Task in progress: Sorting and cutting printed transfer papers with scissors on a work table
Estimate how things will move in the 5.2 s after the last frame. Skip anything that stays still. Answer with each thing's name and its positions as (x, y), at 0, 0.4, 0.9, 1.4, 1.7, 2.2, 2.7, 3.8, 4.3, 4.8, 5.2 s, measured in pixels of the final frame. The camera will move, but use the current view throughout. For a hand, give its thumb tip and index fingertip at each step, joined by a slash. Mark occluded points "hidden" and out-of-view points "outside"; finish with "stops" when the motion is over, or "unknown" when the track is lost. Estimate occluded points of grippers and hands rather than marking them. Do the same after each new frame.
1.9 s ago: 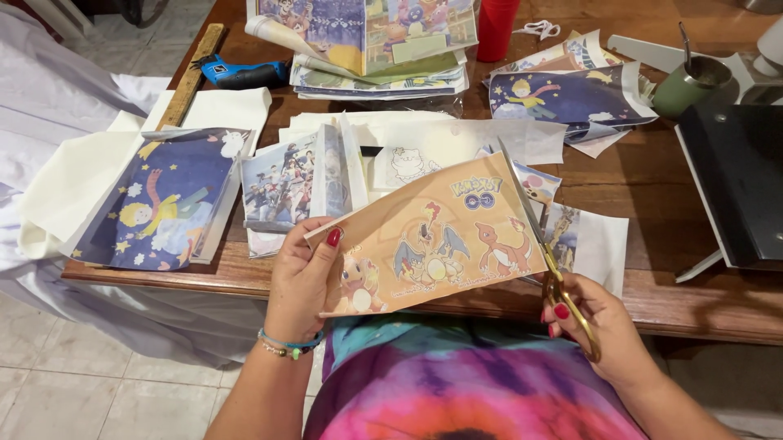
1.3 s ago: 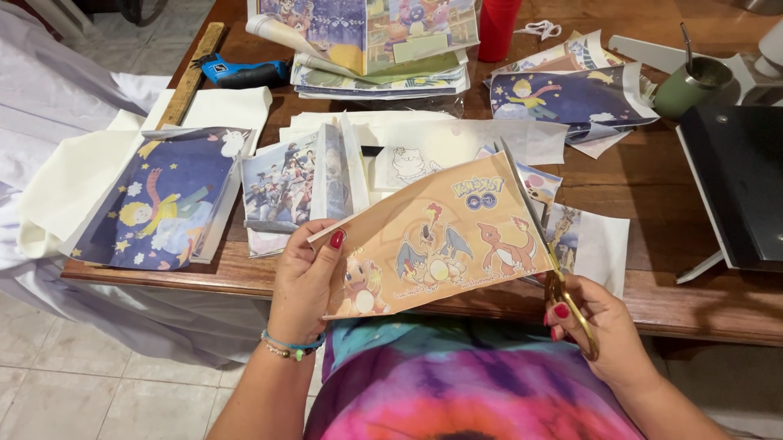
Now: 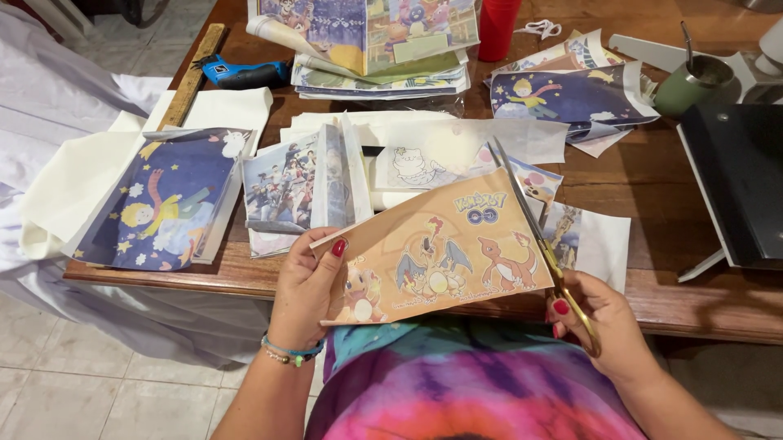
orange Pokémon GO transfer print: (434, 251) (428, 255) (415, 260) (425, 257) (428, 257) (390, 257) (377, 277) (338, 271) (416, 199) (573, 89) (563, 88)
gold-handled scissors: (548, 257) (547, 257) (541, 258) (546, 256) (550, 254) (651, 258) (635, 234) (648, 212) stops
left hand: (340, 245)/(340, 237) (333, 244)/(332, 232) (328, 246)/(328, 235) (334, 249)/(337, 238) (335, 251)/(336, 239) (322, 250)/(324, 236) (303, 267)/(311, 259) (250, 271)/(257, 249) (323, 243)/(310, 208) (370, 267)/(378, 260) (369, 268)/(375, 263)
right hand: (554, 307)/(552, 285) (556, 310)/(555, 280) (552, 311)/(558, 286) (552, 308)/(557, 284) (555, 307)/(559, 284) (656, 302)/(671, 295) (658, 275)/(660, 258) (489, 302)/(480, 254) (505, 153)/(499, 131) (646, 64)/(668, 54) (639, 73)/(644, 63)

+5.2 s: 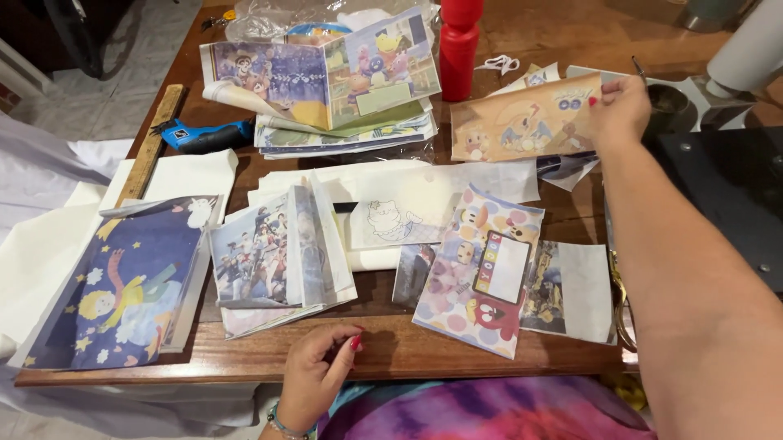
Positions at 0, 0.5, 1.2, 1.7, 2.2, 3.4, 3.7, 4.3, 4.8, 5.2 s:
polka-dot Pocoyo transfer print: (480, 270) (480, 270) (480, 270) (484, 271) (527, 305) (548, 413) (560, 412) (546, 410) (550, 335) (517, 275)
Transformers and Stitch transfer sheet: (544, 287) (544, 287) (544, 287) (544, 287) (544, 287) (544, 287) (544, 287) (531, 285) (411, 259) (443, 260)
left hand: (354, 341)/(359, 333) (355, 343)/(360, 334) (376, 344)/(382, 338) (455, 394)/(449, 341) (433, 367)/(419, 319) (443, 398)/(443, 379) (414, 309)/(429, 295) (459, 215)/(456, 215) (288, 156)/(278, 157) unknown
right hand: (600, 102)/(603, 93) (596, 107)/(595, 95) (530, 174)/(547, 188) (522, 216)/(532, 206) (628, 284)/(626, 274) (623, 428)/(606, 404) (646, 438)/(628, 423) (619, 399)/(606, 393) (597, 310)/(586, 298) (558, 251)/(556, 241)

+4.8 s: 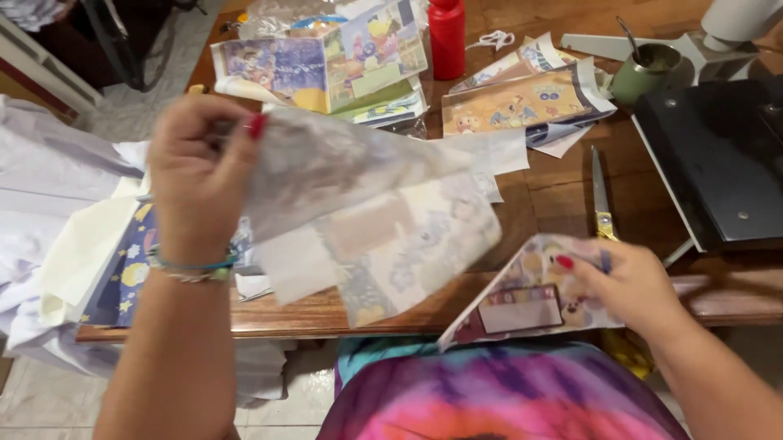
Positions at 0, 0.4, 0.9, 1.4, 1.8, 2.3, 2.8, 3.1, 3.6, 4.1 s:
polka-dot Pocoyo transfer print: (532, 293) (500, 236) (552, 300) stops
Transformers and Stitch transfer sheet: (373, 208) (411, 212) (448, 216) (485, 248) (487, 256) (485, 248) stops
right hand: (575, 267)/(567, 257) (536, 212)/(537, 203) (522, 282)/(507, 150) (553, 219)/(558, 186) (561, 213)/(569, 188) (564, 213)/(572, 184) (601, 183)/(598, 182) (603, 183)/(599, 189) (605, 176)/(605, 188) (597, 184)/(599, 186)

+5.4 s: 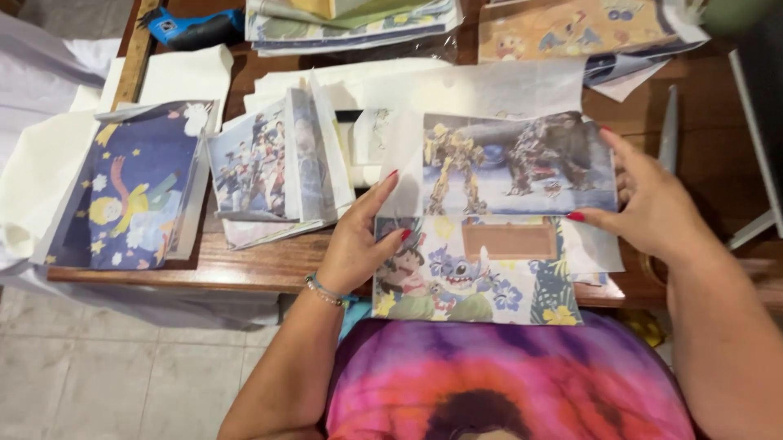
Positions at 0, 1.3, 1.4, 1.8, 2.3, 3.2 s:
Transformers and Stitch transfer sheet: (492, 216) (501, 210) (501, 206) (498, 214) (535, 179) (513, 213)
left hand: (400, 230)/(398, 175) (392, 213)/(394, 185) (389, 209)/(391, 184) (385, 211)/(391, 192) (378, 180)/(383, 158) (382, 256)/(407, 232)
right hand: (577, 217)/(600, 131) (616, 189)/(620, 156) (624, 203)/(624, 162) (642, 214)/(648, 175) (735, 146)/(755, 144) (604, 323)/(589, 301)

